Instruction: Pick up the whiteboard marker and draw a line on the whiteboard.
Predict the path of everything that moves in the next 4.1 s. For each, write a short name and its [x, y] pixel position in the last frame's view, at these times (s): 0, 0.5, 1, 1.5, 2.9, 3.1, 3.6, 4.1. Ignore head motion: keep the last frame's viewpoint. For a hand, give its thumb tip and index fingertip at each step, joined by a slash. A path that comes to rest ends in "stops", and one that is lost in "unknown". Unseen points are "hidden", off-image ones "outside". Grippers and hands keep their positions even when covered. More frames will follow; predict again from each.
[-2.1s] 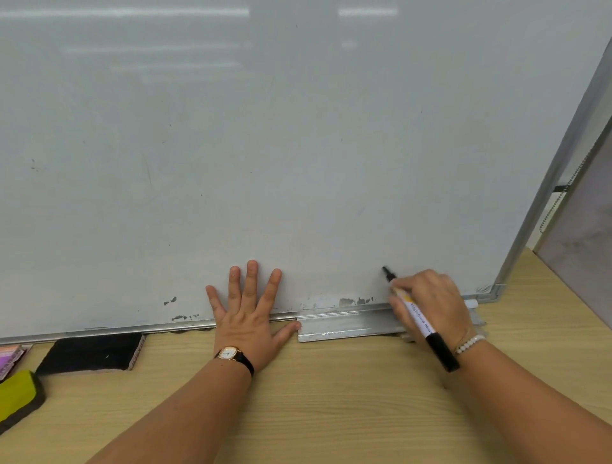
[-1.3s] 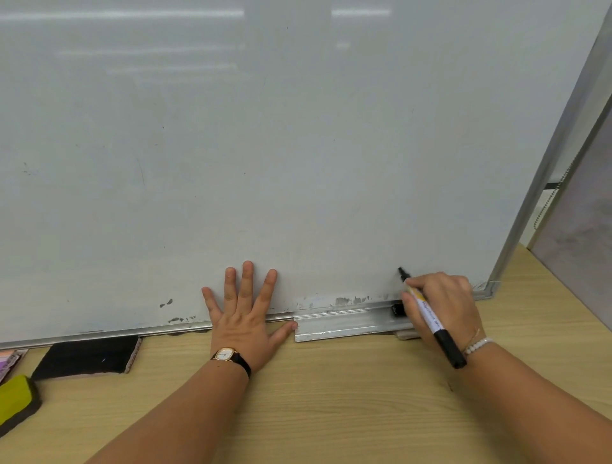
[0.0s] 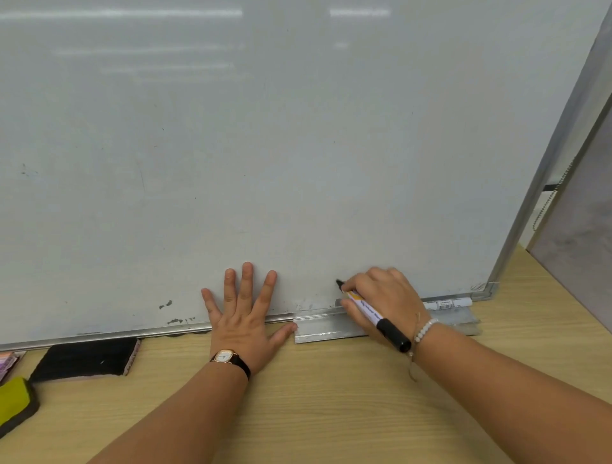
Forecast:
whiteboard marker with yellow label: [369, 312] [334, 278] [366, 309] [390, 303] [421, 287] [411, 300] [387, 299] [336, 298]
black marker cap: [394, 336] [361, 314] [394, 326] [419, 328] [453, 306] [437, 315] [412, 318] [360, 313]
right hand: [343, 295]/[347, 288] [305, 261]/[307, 246] [335, 294]/[339, 289] [360, 283]/[361, 279] [391, 268]/[393, 274] [384, 283]/[387, 287] [360, 280]/[362, 281] [307, 286]/[312, 278]

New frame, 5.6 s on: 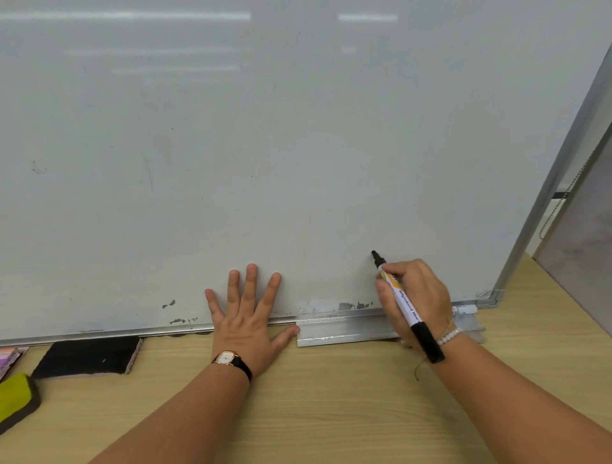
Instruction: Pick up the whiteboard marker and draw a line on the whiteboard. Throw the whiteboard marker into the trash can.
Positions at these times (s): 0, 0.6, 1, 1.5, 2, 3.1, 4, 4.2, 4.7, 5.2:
whiteboard marker with yellow label: [404, 300] [435, 293] [435, 311] [428, 289] [348, 229] [361, 315] [328, 344] [309, 348] [181, 364] [84, 441]
black marker cap: [427, 342] [459, 336] [458, 334] [453, 324] [377, 262] [377, 334] [307, 346] [279, 354] [143, 402] outside
left hand: [295, 322]/[272, 267] [296, 322]/[272, 267] [295, 322]/[272, 268] [296, 322]/[272, 267] [295, 322]/[272, 268] [295, 323]/[273, 267] [300, 343]/[311, 334] [272, 358]/[279, 351] [127, 423]/[135, 400] outside
right hand: [379, 278]/[380, 271] [412, 269]/[412, 264] [412, 287]/[415, 290] [404, 262]/[403, 259] [318, 205]/[322, 193] [343, 304]/[348, 307] [311, 347]/[315, 342] [301, 347]/[296, 335] [203, 323]/[189, 330] [59, 451]/outside

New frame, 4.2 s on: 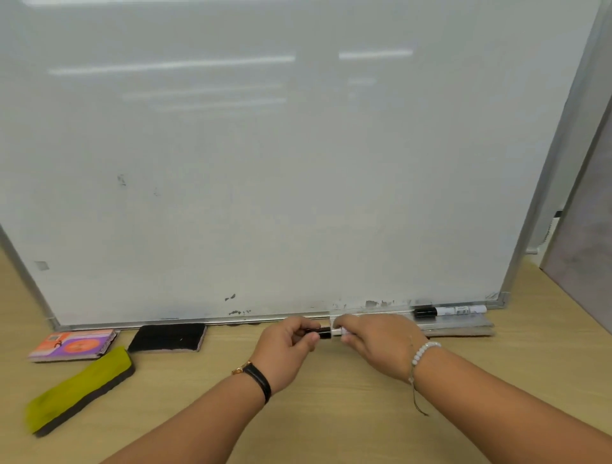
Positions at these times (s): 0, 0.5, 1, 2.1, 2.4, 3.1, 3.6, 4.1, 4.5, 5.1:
whiteboard marker with yellow label: [342, 332] [263, 320] [189, 380] outside outside hidden hidden hidden hidden hidden
black marker cap: [320, 333] [224, 359] [130, 402] outside outside hidden hidden hidden hidden hidden
white whiteboard marker: [455, 311] [455, 311] [455, 311] [455, 311] [455, 311] [455, 311] [455, 311] [476, 325] [420, 352] [409, 357]
black marker cap: [425, 313] [425, 313] [425, 313] [425, 313] [425, 313] [425, 313] [425, 313] [423, 324] [373, 351] [364, 353]
left hand: [315, 335]/[322, 328] [216, 371]/[220, 355] [127, 407]/[129, 397] outside outside [216, 418]/[229, 387] [365, 349]/[347, 309] [365, 350]/[344, 310] [373, 355]/[361, 330] [367, 353]/[361, 347]
right hand: [338, 324]/[333, 318] [277, 292]/[271, 294] [184, 374]/[182, 390] [60, 461]/[85, 418] [68, 456]/[89, 416] [298, 408]/[304, 397] [428, 344]/[425, 337] [429, 326]/[426, 322] [383, 356]/[376, 343] [373, 358]/[368, 347]

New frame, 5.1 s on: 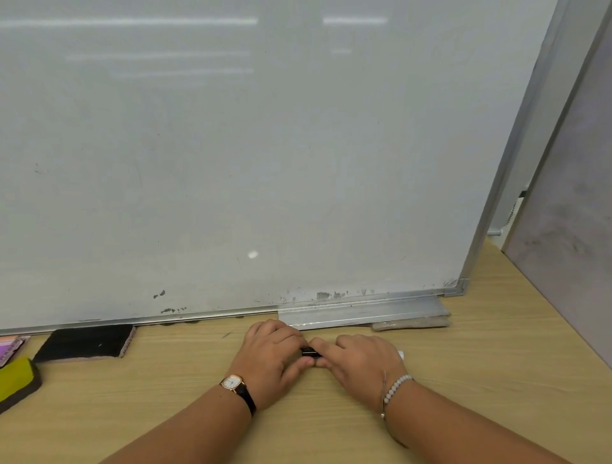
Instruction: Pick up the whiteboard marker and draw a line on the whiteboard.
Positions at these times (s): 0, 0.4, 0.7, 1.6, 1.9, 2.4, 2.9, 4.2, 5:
white whiteboard marker: [359, 354] [348, 315] [334, 294] [330, 302] [328, 300] [322, 300] [334, 320] [375, 297] [406, 299]
black marker cap: [310, 352] [300, 326] [298, 328] [300, 332] [301, 332] [300, 340] [354, 348] [399, 326] [428, 326]
left hand: [312, 353]/[307, 345] [291, 325]/[291, 329] [290, 324]/[290, 332] [299, 333]/[290, 338] [300, 333]/[293, 335] [306, 349]/[298, 335] [291, 319]/[272, 294] [295, 333]/[275, 289] [296, 333]/[276, 287]
right hand: [318, 359]/[315, 345] [344, 286]/[340, 284] [350, 269]/[348, 272] [339, 274]/[344, 276] [329, 292]/[330, 281] [324, 298]/[315, 286] [308, 315]/[308, 293] [351, 281]/[351, 274] [379, 283]/[382, 276]

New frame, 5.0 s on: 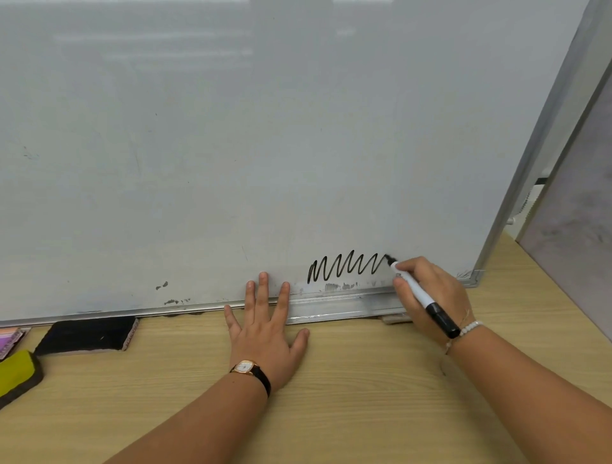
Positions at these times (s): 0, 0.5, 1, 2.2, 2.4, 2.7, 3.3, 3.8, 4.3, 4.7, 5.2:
white whiteboard marker: [419, 292] [426, 299] [446, 290] [457, 283] [462, 270] [446, 266] [402, 234] [373, 258] [356, 236] [364, 142] [367, 158]
black marker cap: [443, 320] [448, 325] [467, 314] [473, 310] [477, 301] [461, 298] [425, 267] [401, 287] [386, 266] [399, 179] [301, 324]
left hand: [305, 326]/[283, 279] [305, 326]/[282, 278] [306, 328]/[283, 279] [306, 328]/[283, 279] [305, 328]/[284, 280] [306, 328]/[284, 280] [306, 327]/[284, 279] [306, 328]/[284, 279] [305, 326]/[283, 277] [314, 266]/[292, 211] [300, 192]/[276, 119]
right hand: [392, 275]/[394, 267] [402, 280]/[406, 274] [422, 269]/[425, 267] [439, 262]/[443, 258] [443, 250]/[447, 244] [427, 242]/[429, 235] [379, 212]/[380, 202] [350, 239]/[349, 227] [329, 214]/[330, 202] [337, 115]/[337, 106] [344, 143]/[341, 137]

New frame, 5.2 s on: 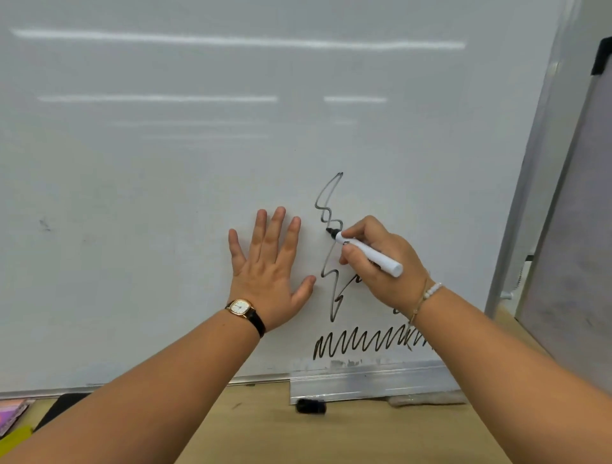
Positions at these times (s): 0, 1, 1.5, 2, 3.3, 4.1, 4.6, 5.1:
white whiteboard marker: [367, 253] [391, 268] [390, 291] [427, 217] [452, 300] [461, 315] [424, 312] [356, 318]
left hand: [310, 274]/[292, 215] [302, 425]/[301, 412] [300, 237]/[311, 224] [303, 244]/[307, 211] [303, 250]/[308, 212] stops
right hand: [348, 242]/[346, 234] [371, 255]/[370, 246] [371, 277]/[368, 267] [410, 199]/[410, 194] [432, 283]/[428, 276] [441, 299]/[438, 292] [405, 295]/[401, 288] [335, 307]/[333, 291]

